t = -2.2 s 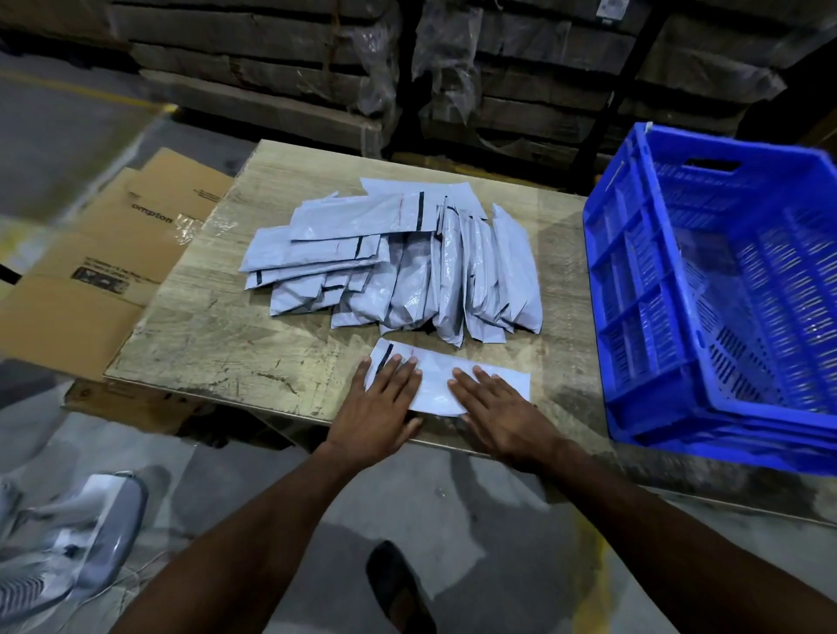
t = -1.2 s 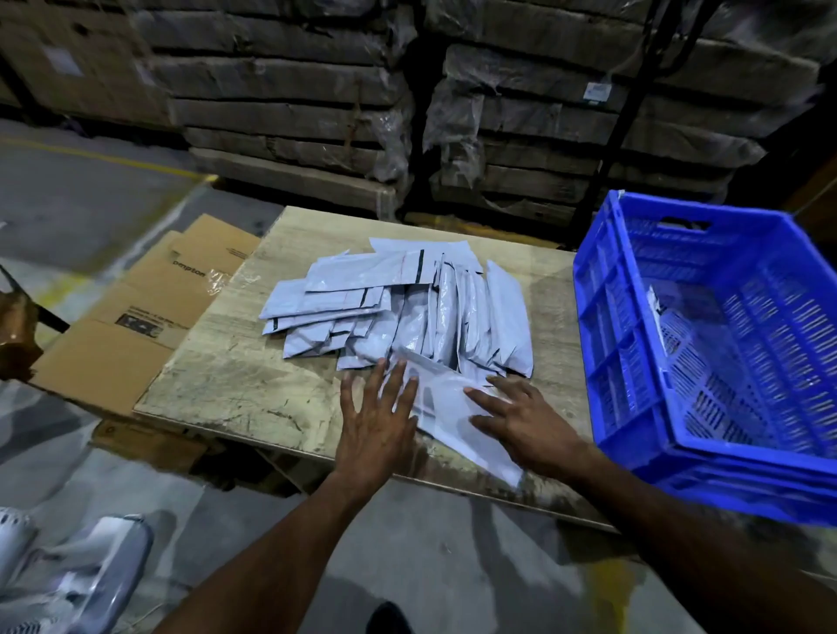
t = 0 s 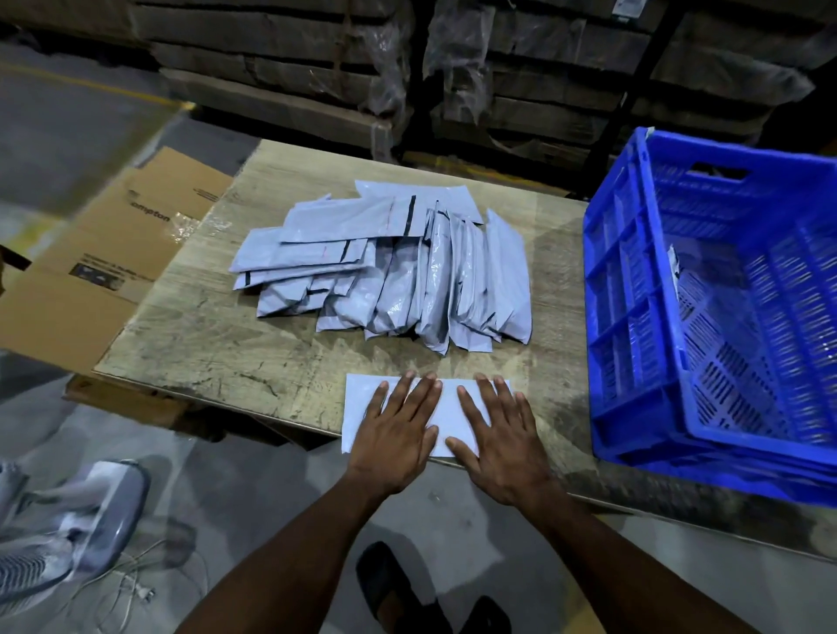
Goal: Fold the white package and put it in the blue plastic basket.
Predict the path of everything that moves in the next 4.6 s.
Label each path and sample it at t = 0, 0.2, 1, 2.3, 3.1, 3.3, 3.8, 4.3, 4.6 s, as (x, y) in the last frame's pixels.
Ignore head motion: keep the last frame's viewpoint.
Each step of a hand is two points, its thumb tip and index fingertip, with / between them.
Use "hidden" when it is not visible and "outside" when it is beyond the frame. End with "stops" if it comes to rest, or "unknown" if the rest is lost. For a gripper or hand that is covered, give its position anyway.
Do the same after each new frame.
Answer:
white plastic package with black stripe: (429, 416) (427, 415) (416, 416) (432, 413) (435, 403) (436, 399) (516, 334) (743, 240) (782, 273)
left hand: (431, 425)/(431, 383) (428, 429)/(419, 384) (384, 423)/(378, 380) (399, 419)/(388, 367) (389, 419)/(407, 370) (388, 415)/(406, 364) (438, 435)/(422, 383) (521, 422)/(512, 373) (532, 420)/(517, 371)
right hand: (455, 435)/(468, 389) (461, 438)/(476, 390) (441, 420)/(452, 386) (450, 447)/(451, 437) (447, 461)/(425, 455) (453, 442)/(439, 437) (545, 380)/(520, 346) (766, 262)/(757, 226) (789, 299)/(777, 268)

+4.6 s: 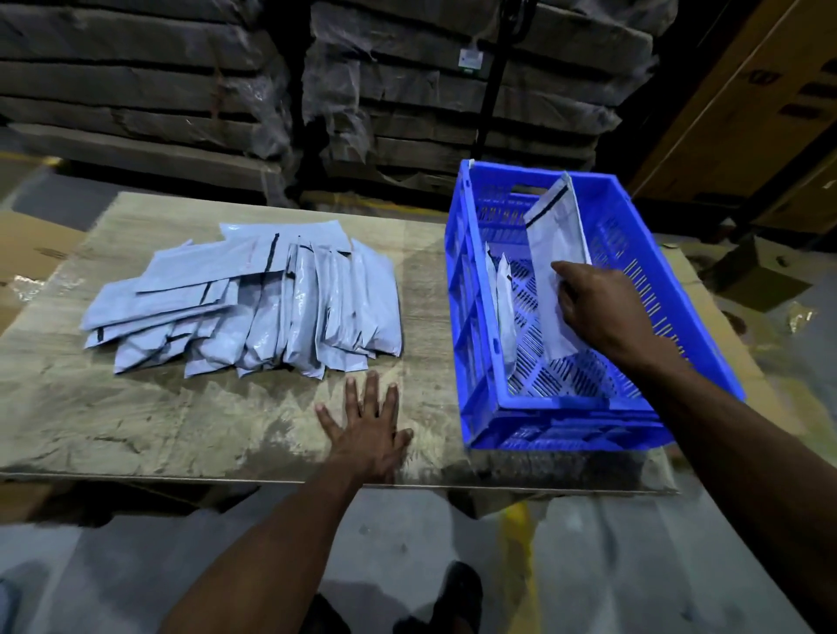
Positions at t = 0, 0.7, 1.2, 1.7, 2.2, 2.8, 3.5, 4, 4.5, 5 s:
white plastic package with black stripe: (560, 268) (522, 304) (508, 303) (508, 303) (508, 303) (508, 303) hidden hidden hidden hidden
white plastic package with black stripe: (379, 298) (379, 298) (379, 298) (379, 298) (375, 289) (378, 342) (312, 403) (317, 412) stops
left hand: (408, 426)/(392, 385) (408, 427)/(392, 385) (413, 426)/(393, 385) (347, 435)/(325, 397) (319, 421)/(293, 374) (322, 423)/(293, 377) (239, 444)/(193, 409) (274, 450)/(270, 411) (288, 433)/(285, 414) (289, 434)/(287, 400)
right hand: (566, 287)/(558, 264) (520, 325)/(512, 304) (515, 311)/(514, 281) (405, 297)/(399, 273) (370, 354)/(355, 313) (360, 404)/(353, 374) (274, 422)/(266, 402) (307, 426)/(316, 411) (304, 431)/(309, 410) (304, 434)/(306, 401)

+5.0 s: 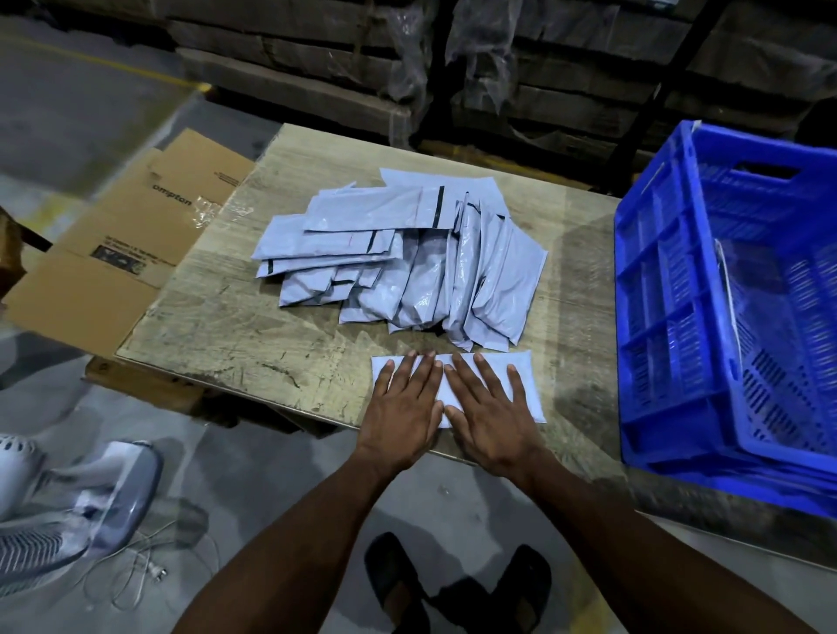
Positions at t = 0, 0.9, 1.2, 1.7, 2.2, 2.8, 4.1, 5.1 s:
left hand: (435, 401)/(433, 366) (436, 406)/(439, 371) (434, 401)/(439, 370) (414, 395)/(414, 372) (417, 401)/(419, 368) (424, 410)/(423, 370) (380, 397)/(391, 363) (437, 404)/(433, 364)
right hand: (453, 406)/(453, 371) (467, 416)/(488, 369) (474, 423)/(495, 379) (429, 409)/(427, 377) (472, 421)/(490, 371) (458, 433)/(475, 375) (505, 418)/(481, 408) (453, 413)/(451, 372)

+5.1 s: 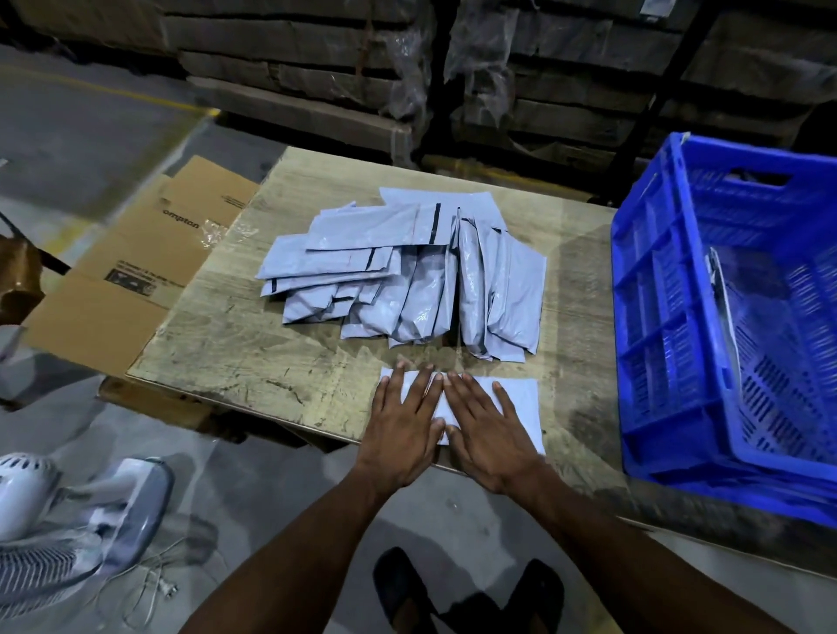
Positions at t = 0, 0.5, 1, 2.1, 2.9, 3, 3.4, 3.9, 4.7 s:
white plastic package with black stripe: (458, 412) (458, 411) (456, 411) (462, 408) (456, 382) (474, 372) (604, 294) (830, 228) (711, 336)
left hand: (437, 417)/(433, 378) (439, 427)/(435, 382) (439, 431)/(435, 381) (446, 453)/(435, 387) (415, 418)/(380, 364) (430, 427)/(399, 376) (513, 428)/(496, 376) (565, 426)/(560, 379) (568, 427)/(562, 379)
right hand: (453, 426)/(451, 385) (464, 428)/(479, 387) (471, 420)/(480, 379) (469, 443)/(475, 443) (488, 427)/(473, 417) (505, 424)/(479, 405) (622, 313)/(603, 286) outside (736, 347)/(737, 346)

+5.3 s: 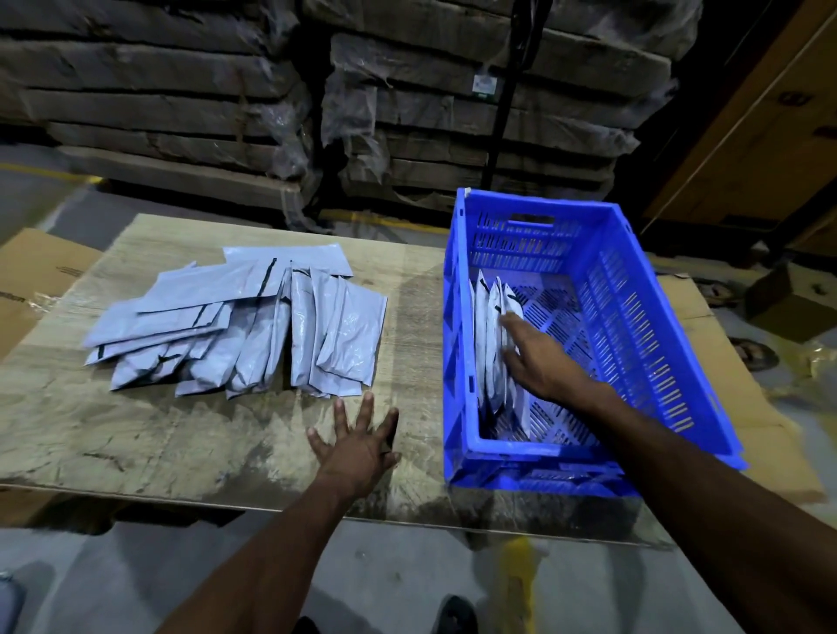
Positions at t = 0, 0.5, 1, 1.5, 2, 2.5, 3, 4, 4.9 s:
small white plastic package: (354, 332) (354, 332) (353, 332) (351, 370) (320, 453) (306, 466) (305, 468) (313, 467) (297, 454)
left hand: (398, 450)/(394, 406) (318, 450)/(307, 411) (311, 420)/(296, 375) (303, 413)/(285, 377) (253, 424)/(252, 400) (292, 472)/(287, 443) (293, 479)/(287, 437) (293, 484)/(291, 450) (264, 458)/(253, 414)
right hand: (504, 347)/(505, 319) (373, 328)/(366, 301) (367, 341)/(335, 326) (351, 355)/(334, 340) (300, 437)/(306, 422) (307, 458)/(304, 434) (304, 471)/(310, 434) (304, 475)/(315, 444) (296, 462)/(341, 414)

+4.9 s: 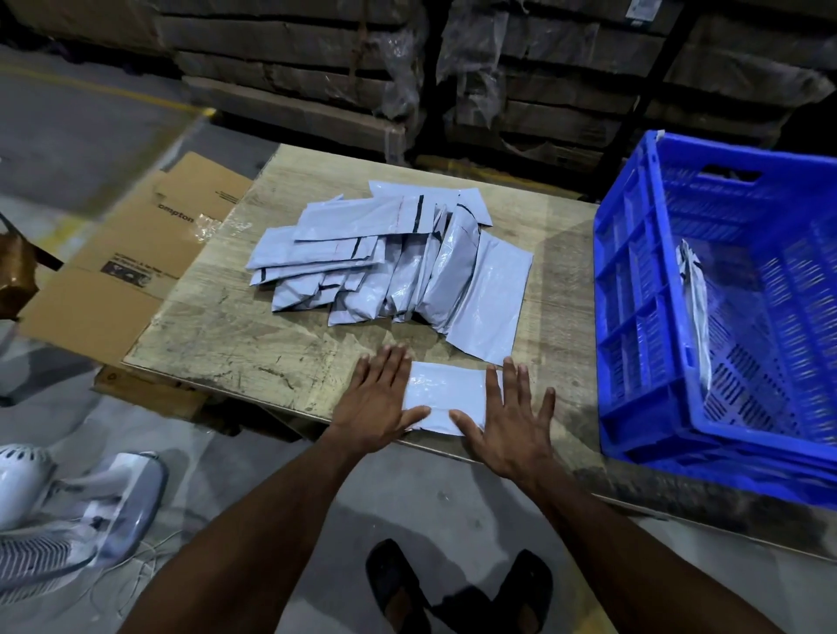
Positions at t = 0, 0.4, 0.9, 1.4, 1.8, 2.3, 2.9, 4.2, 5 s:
left hand: (429, 398)/(405, 354) (441, 397)/(437, 373) (442, 405)/(437, 367) (442, 405)/(438, 370) (442, 408)/(439, 368) (444, 403)/(440, 367) (465, 394)/(466, 368) (431, 404)/(426, 371) (432, 404)/(427, 370)
right hand: (458, 407)/(493, 367) (452, 394)/(449, 368) (454, 398)/(453, 366) (454, 398)/(453, 372) (455, 408)/(462, 374) (478, 402)/(481, 371) (479, 400)/(481, 373) (459, 411)/(466, 374) (450, 440)/(462, 382)

